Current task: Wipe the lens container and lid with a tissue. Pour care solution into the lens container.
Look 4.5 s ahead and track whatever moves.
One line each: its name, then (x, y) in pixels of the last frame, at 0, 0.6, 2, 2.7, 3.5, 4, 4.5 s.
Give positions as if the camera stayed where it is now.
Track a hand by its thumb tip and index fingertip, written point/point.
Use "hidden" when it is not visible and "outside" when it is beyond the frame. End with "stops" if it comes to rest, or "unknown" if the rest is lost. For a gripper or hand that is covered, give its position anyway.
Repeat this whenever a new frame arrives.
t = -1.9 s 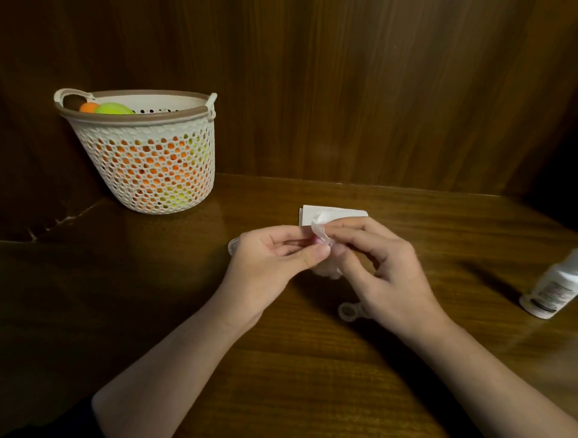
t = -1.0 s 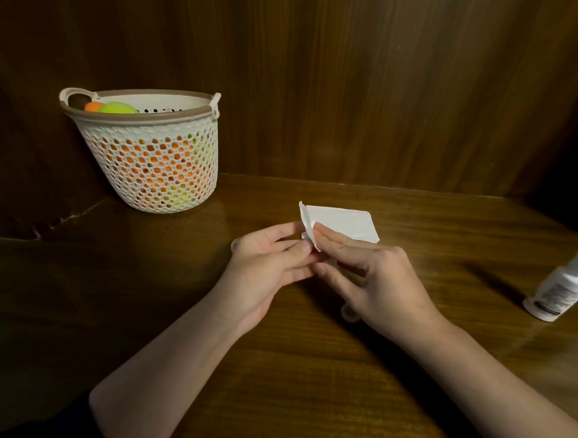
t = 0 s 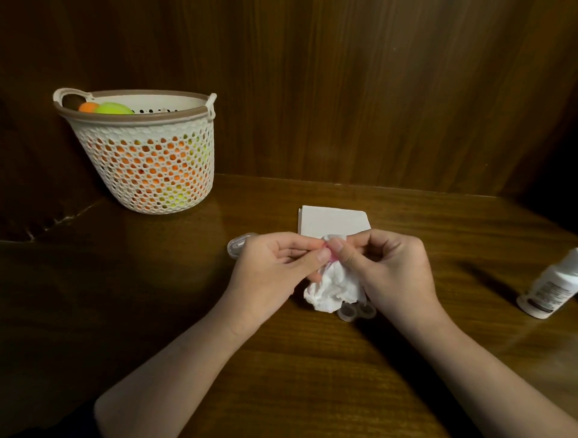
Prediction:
crumpled white tissue: (334, 284) (326, 284) (428, 241) (457, 252) stops
pink lens container lid: (331, 253) (321, 250) (347, 271) (347, 286) hidden hidden hidden
white care solution bottle: (550, 288) (550, 288) (550, 288) (550, 288) (494, 266) (373, 273) (355, 294)
left hand: (324, 252)/(325, 243) (313, 252)/(316, 243) (343, 266)/(352, 263) (340, 270)/(347, 264) (419, 277)/(420, 281) (356, 227)/(353, 239) (345, 225)/(320, 251)
right hand: (335, 243)/(336, 248) (327, 251)/(320, 236) (427, 244)/(461, 222) (369, 244)/(365, 236) (468, 278)/(503, 257) (326, 275)/(337, 275) (354, 258)/(324, 290)

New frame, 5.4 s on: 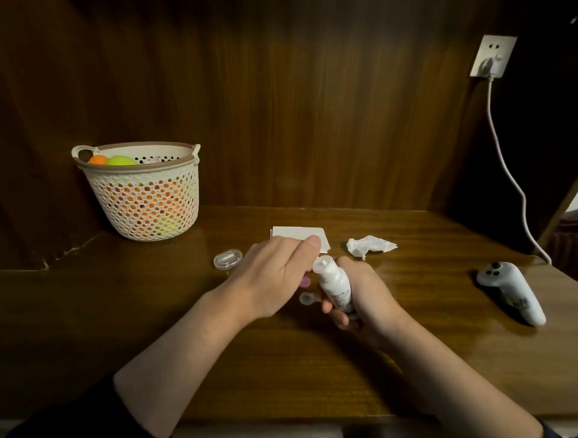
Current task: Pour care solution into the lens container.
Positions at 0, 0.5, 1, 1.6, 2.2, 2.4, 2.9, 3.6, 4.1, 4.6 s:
white care solution bottle: (336, 284) (351, 268) (352, 254) (346, 261) stops
left hand: (316, 236)/(309, 280) (333, 248)/(335, 289) (307, 252)/(312, 270) (317, 299)/(305, 289) (314, 298)/(307, 291) stops
right hand: (332, 262)/(314, 291) (338, 235)/(329, 251) (352, 229)/(350, 231) (354, 230)/(346, 243) (350, 236)/(344, 249) stops

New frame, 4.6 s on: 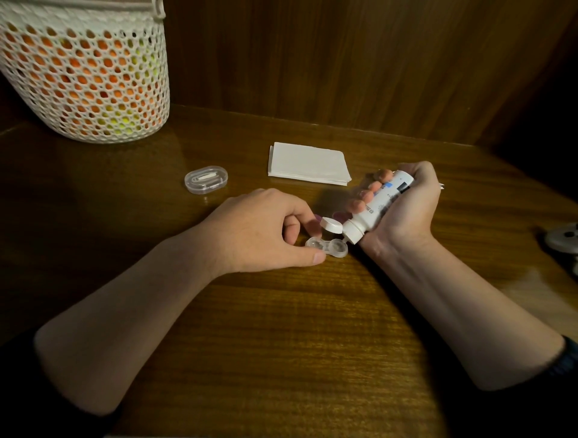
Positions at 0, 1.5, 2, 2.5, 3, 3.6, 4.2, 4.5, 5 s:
white care solution bottle: (379, 205) (353, 193) (351, 193) (352, 193) (352, 193) (351, 193) (349, 194) (352, 192) (388, 193)
left hand: (325, 252)/(322, 231) (308, 256)/(302, 243) (308, 256)/(308, 238) (307, 255)/(307, 237) (307, 255)/(307, 236) (307, 256)/(310, 235) (307, 255)/(310, 233) (309, 256)/(306, 240) (327, 253)/(315, 233)
right hand: (392, 165)/(385, 179) (363, 148)/(354, 167) (360, 149)/(353, 167) (360, 150)/(354, 168) (360, 150)/(353, 167) (360, 151)/(353, 166) (358, 151)/(351, 168) (362, 151)/(355, 166) (405, 144)/(396, 163)

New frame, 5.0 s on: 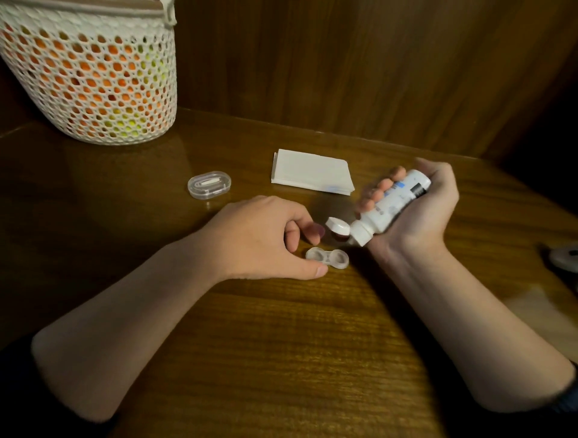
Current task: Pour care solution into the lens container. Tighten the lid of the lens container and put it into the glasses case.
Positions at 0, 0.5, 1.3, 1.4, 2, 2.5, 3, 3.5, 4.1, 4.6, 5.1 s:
white care solution bottle: (391, 206) (381, 208) (375, 210) (375, 210) (375, 191) (346, 175) (316, 176) (314, 178) (337, 174) (473, 200) (464, 206)
left hand: (328, 264)/(316, 243) (329, 266)/(316, 247) (329, 265)/(323, 239) (329, 265)/(322, 239) (349, 236)/(346, 160) (334, 185)/(320, 128) (298, 147)/(288, 118) (300, 154)/(297, 120) (305, 160)/(315, 126) (331, 211)/(332, 212) (334, 218)/(326, 228)
right hand: (410, 157)/(400, 176) (392, 164)/(384, 182) (385, 168)/(381, 187) (385, 169)/(381, 187) (438, 150)/(390, 167) (367, 140)/(330, 172) (329, 149)/(298, 188) (318, 163)/(293, 169) (314, 171)/(305, 166) (444, 195)/(469, 183) (444, 187)/(513, 175)

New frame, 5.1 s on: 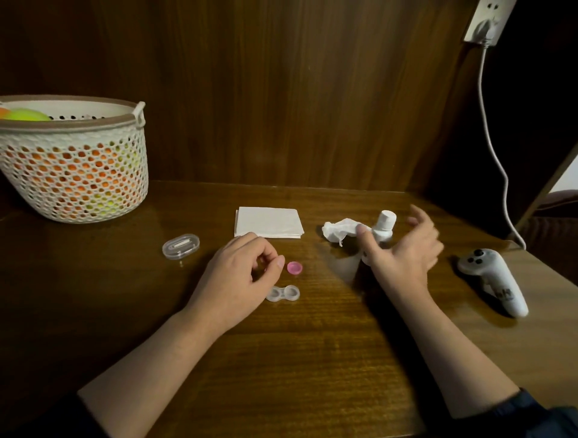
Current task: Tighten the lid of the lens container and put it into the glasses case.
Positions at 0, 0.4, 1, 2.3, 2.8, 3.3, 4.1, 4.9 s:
pink lens container lid: (294, 267) (294, 266) (294, 264) (273, 252) (289, 270) (289, 286) stops
left hand: (281, 261)/(276, 269) (269, 248)/(266, 262) (256, 263)/(283, 260) (269, 251)/(272, 243) (276, 268)/(277, 254) (284, 293)/(278, 283) stops
right hand: (363, 225)/(410, 210) (290, 265)/(285, 238) (288, 271)/(281, 251) (274, 269)/(272, 237) (288, 284)/(286, 263) (288, 297)/(285, 279) (291, 296)/(285, 284) (289, 298)/(284, 273)

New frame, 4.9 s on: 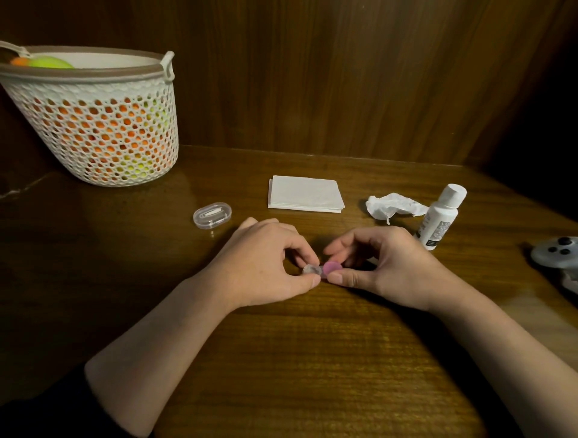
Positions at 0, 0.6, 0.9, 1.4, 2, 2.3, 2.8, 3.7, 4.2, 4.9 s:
left hand: (321, 270)/(318, 263) (319, 268)/(319, 263) (320, 271)/(319, 263) (320, 270)/(319, 262) (321, 269)/(319, 263) (320, 270)/(319, 263) (321, 270)/(319, 263) (320, 275)/(321, 263) (322, 273)/(317, 263) (296, 238)/(308, 223)
right hand: (331, 280)/(326, 251) (331, 286)/(323, 253) (334, 281)/(326, 257) (327, 287)/(318, 246) (325, 284)/(323, 260) (331, 282)/(322, 253) (331, 283)/(324, 257) (333, 282)/(326, 259) (329, 280)/(318, 248) (327, 270)/(321, 234)

